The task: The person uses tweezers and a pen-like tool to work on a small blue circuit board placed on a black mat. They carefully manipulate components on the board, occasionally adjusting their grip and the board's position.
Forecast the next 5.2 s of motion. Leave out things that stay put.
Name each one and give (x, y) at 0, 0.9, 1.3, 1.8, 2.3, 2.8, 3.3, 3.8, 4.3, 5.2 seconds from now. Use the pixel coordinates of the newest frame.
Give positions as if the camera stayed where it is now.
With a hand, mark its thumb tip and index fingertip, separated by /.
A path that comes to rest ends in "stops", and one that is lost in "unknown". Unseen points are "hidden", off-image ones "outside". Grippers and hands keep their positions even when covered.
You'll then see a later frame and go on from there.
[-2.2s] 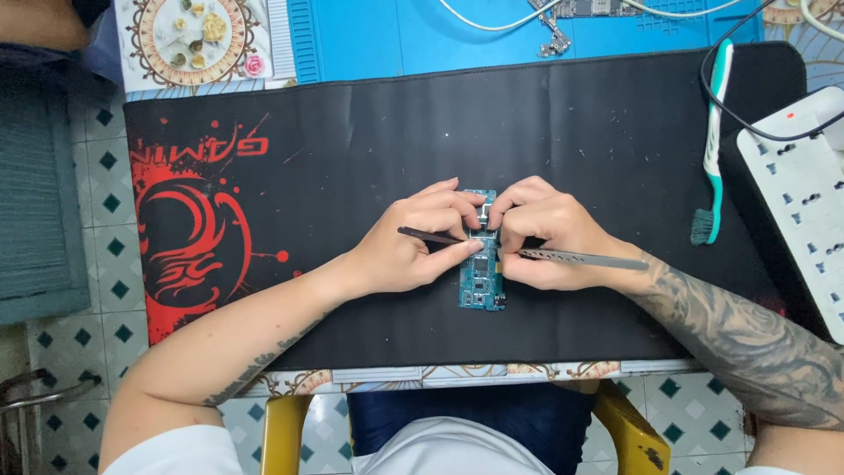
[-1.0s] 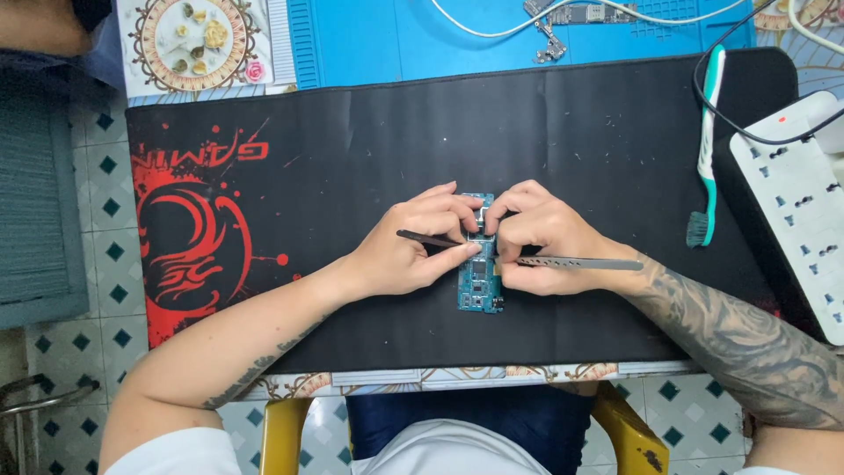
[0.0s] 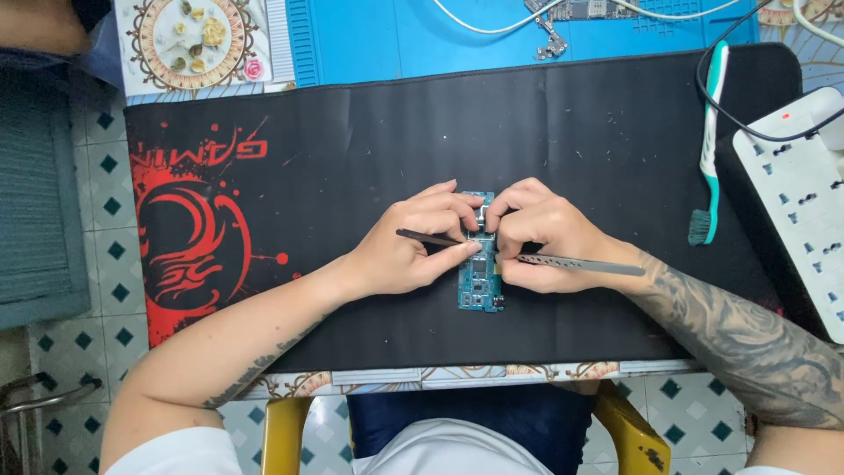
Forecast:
silver metal tweezers: (572, 264) (569, 265) (568, 265) (569, 266) (569, 266) (570, 264) (594, 231) (591, 251) (592, 244) (576, 252)
black pen-like tool: (430, 239) (430, 239) (430, 240) (430, 240) (430, 239) (430, 240) (428, 241) (450, 269) (442, 252) (442, 248)
left hand: (475, 246)/(464, 250) (475, 249)/(461, 251) (474, 248)/(463, 252) (475, 247)/(462, 252) (475, 247)/(462, 252) (476, 249)/(462, 254) (476, 249)/(464, 251) (502, 263)/(482, 274) (492, 255)/(475, 264) (489, 250)/(470, 261)
right hand: (501, 255)/(513, 266) (497, 250)/(509, 264) (497, 249)/(509, 263) (497, 253)/(509, 267) (498, 251)/(510, 266) (497, 250)/(509, 264) (517, 231)/(519, 234) (522, 257)/(534, 264) (521, 253)/(533, 257) (510, 257)/(522, 263)

